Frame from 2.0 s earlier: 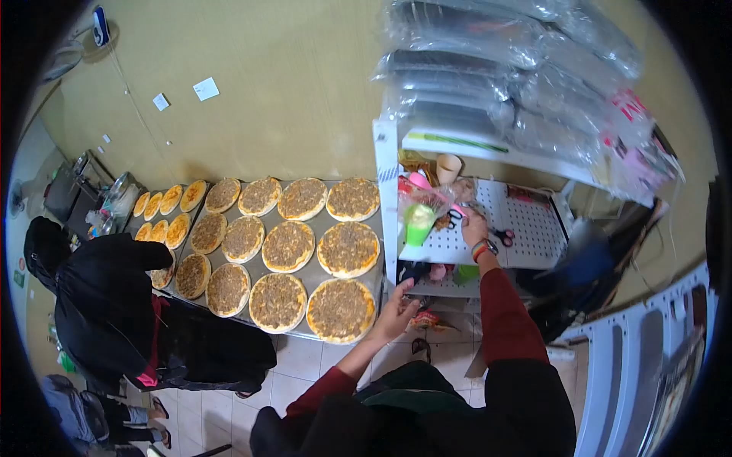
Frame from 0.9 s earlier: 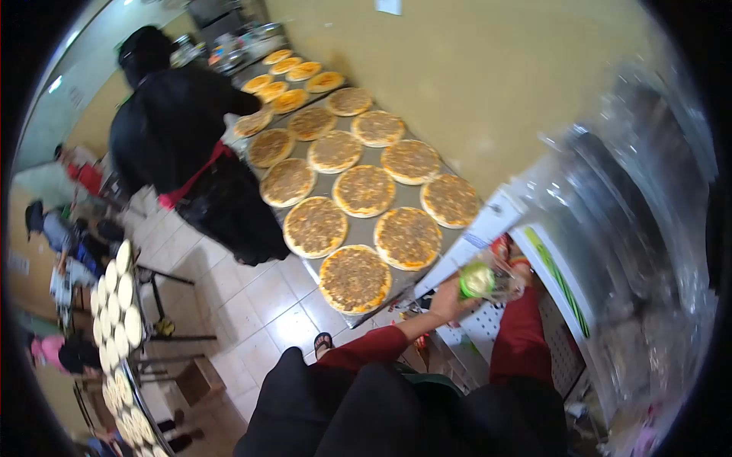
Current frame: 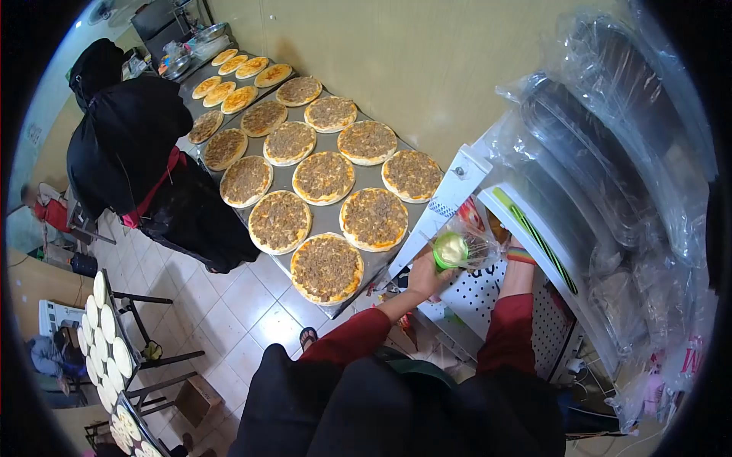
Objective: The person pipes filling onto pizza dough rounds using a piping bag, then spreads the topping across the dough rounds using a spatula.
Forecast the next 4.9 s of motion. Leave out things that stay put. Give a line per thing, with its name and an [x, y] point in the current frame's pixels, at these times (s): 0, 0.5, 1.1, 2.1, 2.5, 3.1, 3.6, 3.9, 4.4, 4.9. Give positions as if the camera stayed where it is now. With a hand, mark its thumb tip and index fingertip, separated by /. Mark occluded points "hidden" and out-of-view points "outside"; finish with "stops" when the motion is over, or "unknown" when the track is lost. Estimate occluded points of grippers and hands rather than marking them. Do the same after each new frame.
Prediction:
piping bag of brown filling: hidden [516, 279] [471, 347] [140, 365] [122, 352] [118, 384] [112, 351] stops
pink spatula: hidden [531, 302] [511, 347] [118, 344] [101, 337] [95, 382] [99, 360] [105, 355] [106, 351] [100, 349]
left hand: [454, 270]/[448, 256] [457, 268]/[451, 254] [443, 365]/[460, 324] [144, 373]/[156, 355] [120, 353]/[124, 346] [110, 394]/[111, 381] [105, 362]/[105, 349] stops
right hand: [529, 206]/[531, 199] [555, 276]/[556, 272] [485, 357]/[488, 342] [132, 365]/[129, 354] [107, 348]/[109, 344] [100, 387]/[103, 388] [103, 362]/[108, 362] [111, 357]/[114, 356] [113, 355]/[116, 354] [107, 356]/[110, 356]

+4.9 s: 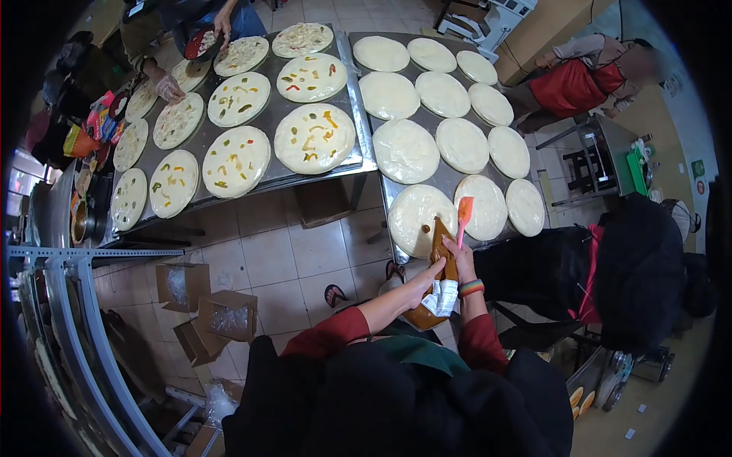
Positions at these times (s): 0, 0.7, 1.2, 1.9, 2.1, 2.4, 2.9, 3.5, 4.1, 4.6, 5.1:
piping bag of brown filling: [439, 278] [458, 261] [464, 221] [431, 171] [429, 154] [419, 118] [423, 101] [461, 117] [485, 158] [489, 169] [490, 234]
pink spatula: [463, 219] [461, 208] [465, 170] [439, 126] [441, 111] [416, 75] [430, 64] [467, 80] [502, 120] [515, 137] [518, 205]
left hand: [445, 257]/[454, 270] [459, 244]/[469, 256] [462, 217]/[463, 218] [430, 162]/[435, 172] [430, 150]/[435, 160] [413, 103]/[426, 115] [421, 94]/[427, 104] [459, 100]/[467, 110] [487, 144]/[492, 158] [490, 160]/[491, 170] [497, 222]/[495, 238]
right hand: [445, 240]/[441, 237] [454, 228]/[448, 232] [459, 193]/[450, 193] [429, 146]/[424, 145] [429, 128]/[424, 128] [410, 92]/[407, 97] [421, 78]/[417, 81] [458, 92]/[458, 97] [491, 131]/[487, 132] [498, 146]/[494, 146] [503, 213]/[498, 212]

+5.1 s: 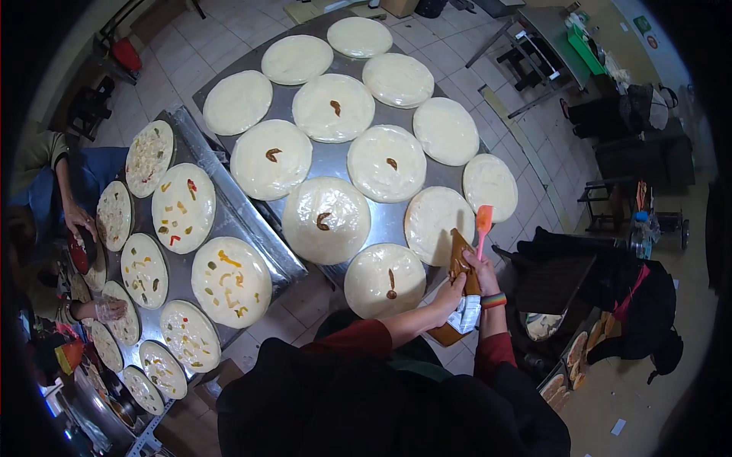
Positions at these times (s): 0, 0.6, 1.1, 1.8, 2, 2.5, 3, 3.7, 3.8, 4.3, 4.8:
piping bag of brown filling: [460, 283] [503, 257] [519, 231] [506, 165] [501, 158] [499, 107] [494, 94] [450, 61] [444, 60] [409, 25] [386, 5]
pink spatula: [483, 228] [527, 216] [528, 184] [487, 116] [476, 112] [492, 68] [468, 55] [410, 42] [408, 44] [375, 5] outside
left hand: [464, 272]/[468, 278] [505, 260]/[501, 256] [519, 223]/[523, 227] [502, 156]/[503, 156] [496, 148]/[502, 148] [502, 110]/[490, 110] [489, 88]/[482, 87] [446, 59]/[442, 57] [444, 60]/[437, 59] [406, 22]/[404, 24] [386, 6]/[382, 10]
right hand: [467, 250]/[461, 247] [512, 238]/[503, 229] [520, 206]/[513, 205] [493, 140]/[484, 139] [483, 136]/[475, 136] [501, 93]/[485, 91] [481, 74]/[468, 77] [431, 55]/[426, 61] [430, 55]/[422, 61] [392, 17]/[385, 23] [373, 0]/[367, 7]

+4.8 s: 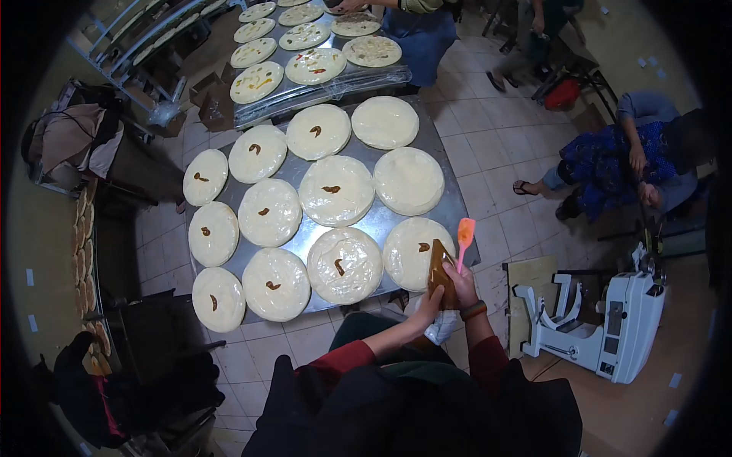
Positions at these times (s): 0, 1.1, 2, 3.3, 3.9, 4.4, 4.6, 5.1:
piping bag of brown filling: [443, 286] [439, 180] [429, 141] [303, 288] [331, 270] [397, 288] [452, 295] [528, 337]
pink spatula: [463, 242] [449, 133] [445, 101] [391, 190] [438, 205] [492, 278] [531, 290] [577, 316]
left hand: [440, 285]/[445, 286] [439, 182]/[444, 185] [429, 142]/[427, 138] [306, 298]/[298, 284] [331, 278]/[325, 258] [406, 306]/[402, 280] [464, 318]/[460, 294] [528, 349]/[528, 329]
right hand: [447, 265]/[441, 258] [437, 157]/[430, 154] [446, 115]/[431, 115] [416, 201]/[410, 194] [449, 242]/[445, 235] [488, 301]/[479, 289] [525, 318]/[520, 299] [568, 339]/[565, 327]

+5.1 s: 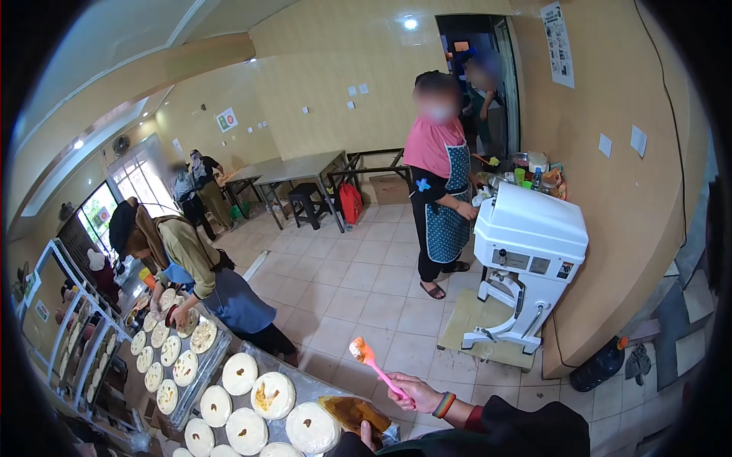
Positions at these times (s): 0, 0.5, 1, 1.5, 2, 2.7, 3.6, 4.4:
piping bag of brown filling: [357, 416] [345, 448] outside outside outside outside outside hidden
pink spatula: [376, 366] [368, 385] [321, 423] [311, 420] [306, 436] [338, 416] [317, 424] [328, 425]
left hand: [365, 422]/[354, 411] [355, 451]/[346, 442] outside outside outside outside outside unknown
right hand: [395, 381]/[380, 380] [384, 395]/[379, 397] [340, 429]/[333, 424] [323, 427]/[318, 423] [322, 435]/[316, 434] [358, 417]/[350, 413] [336, 421]/[331, 420] outside

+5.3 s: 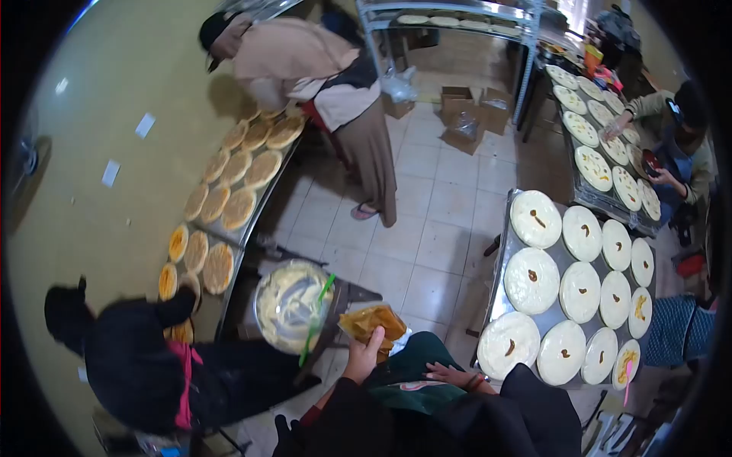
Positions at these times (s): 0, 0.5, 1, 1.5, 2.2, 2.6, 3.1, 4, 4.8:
piping bag of brown filling: [375, 327] [423, 173] [424, 73] [393, 52] [369, 75] [367, 74] [367, 76] [378, 61] [451, 62]
clear plastic bowl: hidden hidden [319, 71] [319, 71] hidden hidden hidden [345, 56] [405, 0]
cream plastic spoon: hidden hidden hidden hidden hidden hidden hidden [356, 54] [377, 12]
left hand: [381, 333]/[379, 323] [427, 174]/[422, 170] [428, 71]/[425, 70] [396, 49]/[392, 51] [365, 75]/[362, 80] [363, 76]/[360, 81] [365, 76]/[362, 81] [382, 59]/[375, 63] [446, 59]/[447, 67]
right hand: [436, 384]/[427, 380] [442, 203]/[445, 186] [451, 116]/[445, 109] [386, 64]/[386, 67] [321, 82]/[320, 85] [334, 84]/[334, 85] [327, 78]/[328, 81] [359, 59]/[359, 61] [390, 14]/[394, 15]

